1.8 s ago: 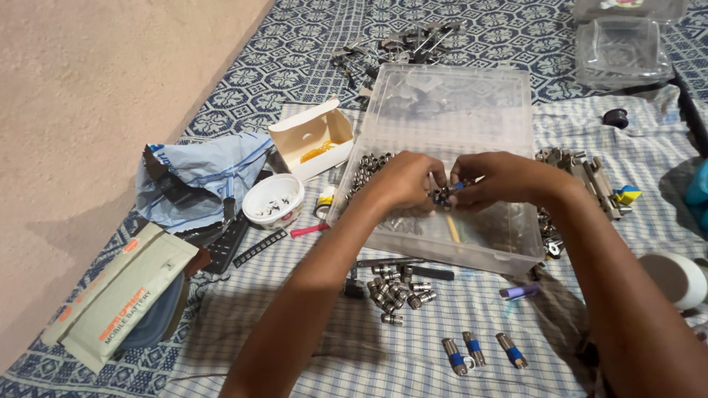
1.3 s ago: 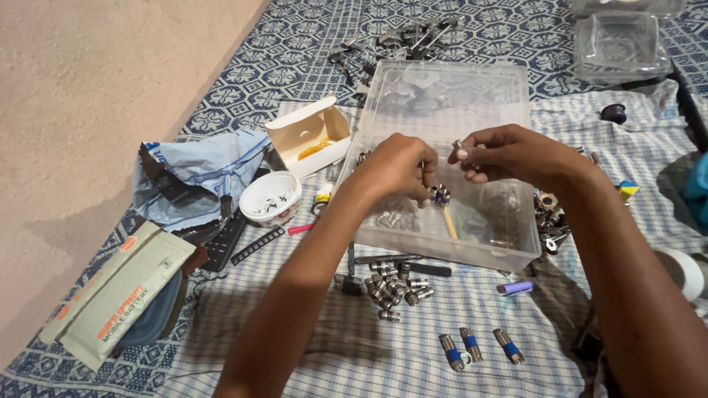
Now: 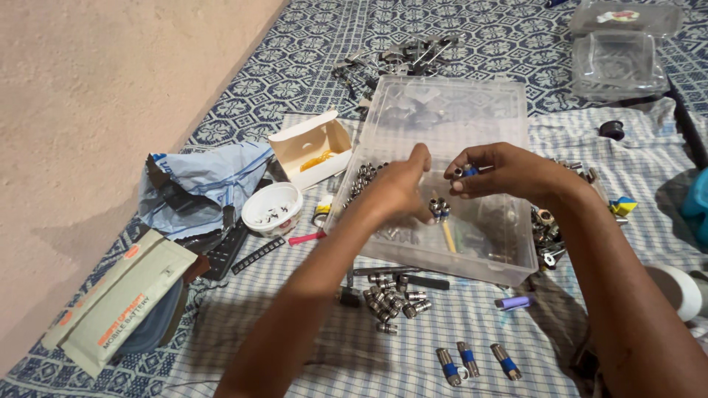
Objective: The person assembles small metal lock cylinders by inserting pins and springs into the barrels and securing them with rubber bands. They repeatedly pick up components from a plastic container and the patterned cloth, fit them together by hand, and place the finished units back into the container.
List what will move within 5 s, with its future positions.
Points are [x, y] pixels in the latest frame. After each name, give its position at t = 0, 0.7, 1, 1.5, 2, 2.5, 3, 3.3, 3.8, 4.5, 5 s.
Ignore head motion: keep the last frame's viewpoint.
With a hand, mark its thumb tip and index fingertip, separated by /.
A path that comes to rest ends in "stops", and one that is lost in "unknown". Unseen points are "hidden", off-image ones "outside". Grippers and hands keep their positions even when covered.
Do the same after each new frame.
blue-banded metal cylinder: [467, 171] [469, 165] [471, 164] [466, 173] [465, 177] [465, 179] [472, 168] [470, 179] [472, 184] [451, 199] [455, 186]
blue-banded metal cylinder: hidden hidden hidden hidden hidden hidden [414, 232] [410, 233] [396, 230] [426, 206] [428, 206]
left hand: [426, 222]/[422, 172] [417, 199]/[424, 187] [422, 216]/[428, 188] [425, 219]/[430, 181] [423, 220]/[426, 185] [420, 217]/[424, 178] [422, 203]/[423, 186] [407, 236]/[411, 214] [405, 230]/[409, 206] [415, 214]/[423, 188] [424, 220]/[430, 193]
right hand: [457, 192]/[451, 183] [458, 185]/[455, 177] [466, 176]/[458, 163] [464, 192]/[452, 176] [462, 196]/[450, 180] [463, 197]/[450, 178] [466, 188]/[455, 170] [466, 200]/[451, 183] [466, 210]/[449, 191] [449, 228]/[445, 199] [448, 227]/[443, 202]

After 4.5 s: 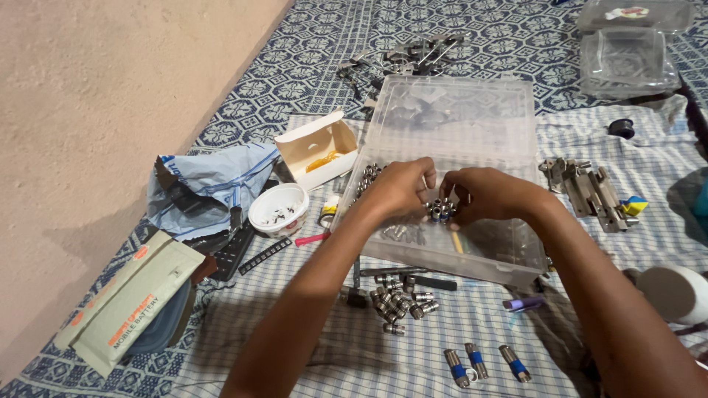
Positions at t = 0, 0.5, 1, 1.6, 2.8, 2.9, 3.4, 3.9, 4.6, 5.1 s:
bundle of metal cylinders: [441, 210] [440, 210] [445, 211] [445, 211] [439, 209] [439, 209] [436, 207] [437, 211] [436, 212] [428, 216]
blue-banded metal cylinder: [455, 199] [458, 186] [462, 171] hidden hidden hidden hidden hidden hidden hidden
left hand: [418, 215]/[426, 189] [427, 220]/[434, 193] [442, 182]/[439, 165] [446, 225]/[462, 218] [429, 226]/[430, 189] [427, 226]/[428, 190] [427, 226]/[426, 189] [421, 222]/[419, 189] [425, 228]/[425, 197] [342, 208]/[344, 196]
right hand: [452, 228]/[448, 198] [451, 228]/[446, 202] [466, 184]/[457, 159] [474, 208]/[459, 186] [443, 232]/[437, 201] [442, 234]/[437, 201] [443, 232]/[435, 200] [444, 232]/[440, 204] [444, 231]/[438, 204] [419, 206]/[413, 187]

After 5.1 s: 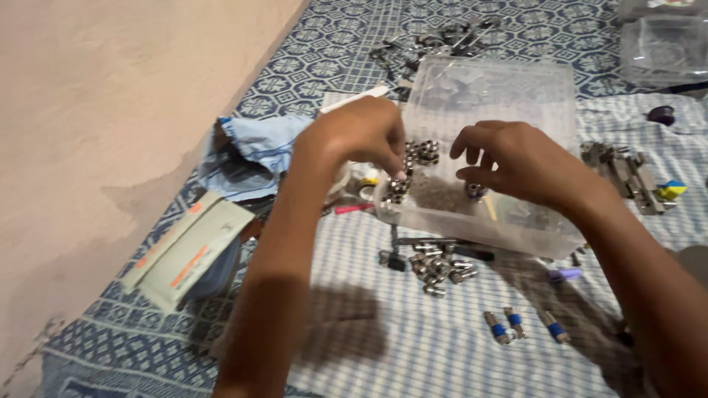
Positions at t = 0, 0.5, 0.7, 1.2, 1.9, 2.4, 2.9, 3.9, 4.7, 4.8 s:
yellow rubber band: hidden hidden hidden hidden hidden hidden hidden [391, 120] [471, 100] [482, 99]
white cardboard box: [356, 105] [356, 105] [357, 120] [364, 123] [355, 126] [358, 125] [357, 122] [356, 127] [354, 115] [354, 115]
left hand: [391, 175]/[392, 163] [329, 151]/[321, 142] [340, 109]/[329, 90] [346, 102]/[349, 101] [340, 125]/[338, 119] [343, 120]/[341, 114] [348, 115]/[342, 112] [338, 120]/[332, 111] [448, 89]/[442, 96] [454, 91]/[445, 100]
right hand: [466, 177]/[461, 159] [355, 165]/[353, 153] [358, 141]/[354, 128] [387, 144]/[378, 131] [391, 136]/[390, 129] [374, 137]/[385, 126] [370, 142]/[382, 129] [395, 125]/[400, 127] [482, 113]/[482, 117] [513, 98]/[512, 112]

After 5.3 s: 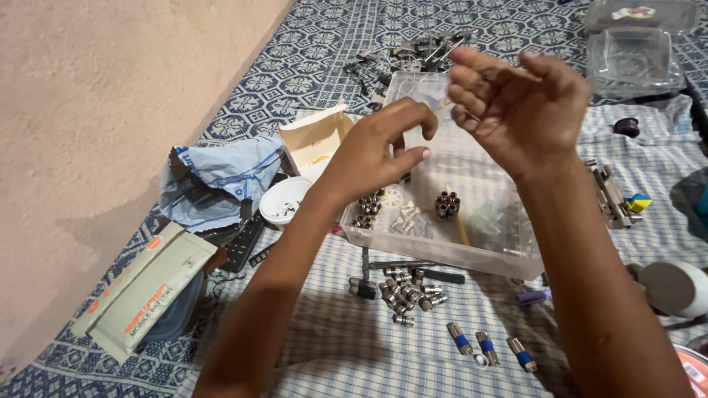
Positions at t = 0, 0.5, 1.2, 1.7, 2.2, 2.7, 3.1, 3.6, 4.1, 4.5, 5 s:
yellow rubber band: [445, 105] [415, 125] [419, 147] [415, 170] [454, 155] [465, 174] [474, 189] [466, 196] [464, 203] stops
left hand: [427, 154]/[428, 133] [391, 137]/[406, 115] [414, 169]/[425, 152] [408, 178]/[424, 138] [434, 150]/[451, 126] [431, 166]/[446, 168] [443, 205]/[453, 185] [446, 211]/[440, 192] [445, 216]/[442, 202] [443, 213]/[442, 201] [435, 212]/[444, 207]
right hand: [526, 54]/[462, 59] [439, 132]/[410, 113] [440, 143]/[425, 151] [447, 170]/[425, 184] [463, 156]/[442, 153] [456, 193]/[456, 168] [490, 206]/[476, 175] [481, 208]/[464, 183] [476, 212]/[465, 189] [471, 211]/[461, 191] [468, 214]/[460, 195]

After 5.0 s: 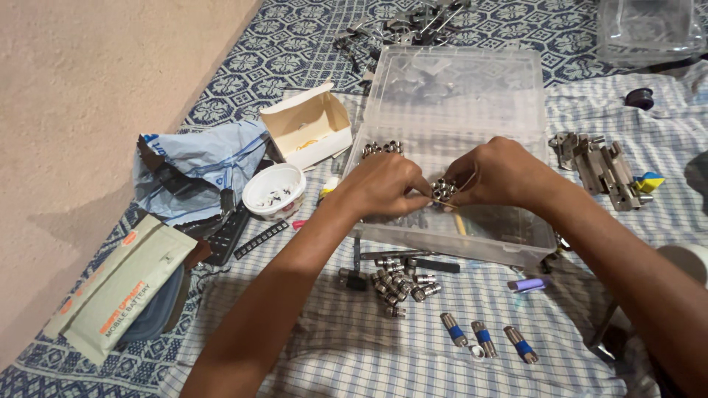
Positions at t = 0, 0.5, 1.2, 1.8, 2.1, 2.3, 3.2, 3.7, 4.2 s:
left hand: [421, 203]/[430, 197] [422, 200]/[428, 192] [421, 199]/[429, 187] [430, 201]/[442, 191] [433, 190]/[442, 188] [428, 192]/[440, 195] [437, 193]/[434, 194] [432, 191]/[432, 191] [423, 185]/[437, 174]
right hand: [456, 203]/[448, 183] [453, 205]/[450, 182] [451, 206]/[450, 185] [445, 208]/[455, 190] [445, 206]/[460, 191] [446, 205]/[460, 192] [458, 186]/[457, 187] [474, 166]/[473, 155] [443, 216]/[435, 182]

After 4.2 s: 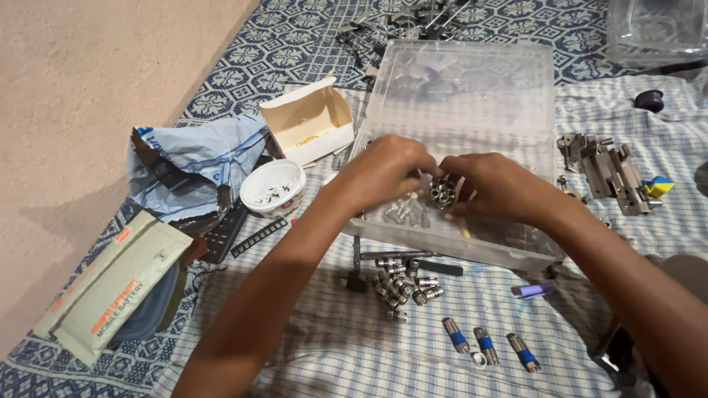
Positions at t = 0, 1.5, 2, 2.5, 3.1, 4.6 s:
bundle of metal cylinders: [444, 195] [441, 199] [441, 189] [409, 178] [397, 171] [394, 185]
left hand: [424, 185]/[438, 173] [424, 196]/[431, 186] [357, 146]/[355, 134] [351, 164]/[355, 141] [354, 167]/[356, 144] [350, 298]/[354, 281]
right hand: [444, 216]/[437, 182] [442, 196]/[442, 187] [443, 208]/[433, 175] [411, 188]/[416, 159] [398, 184]/[405, 157] [470, 338]/[490, 327]

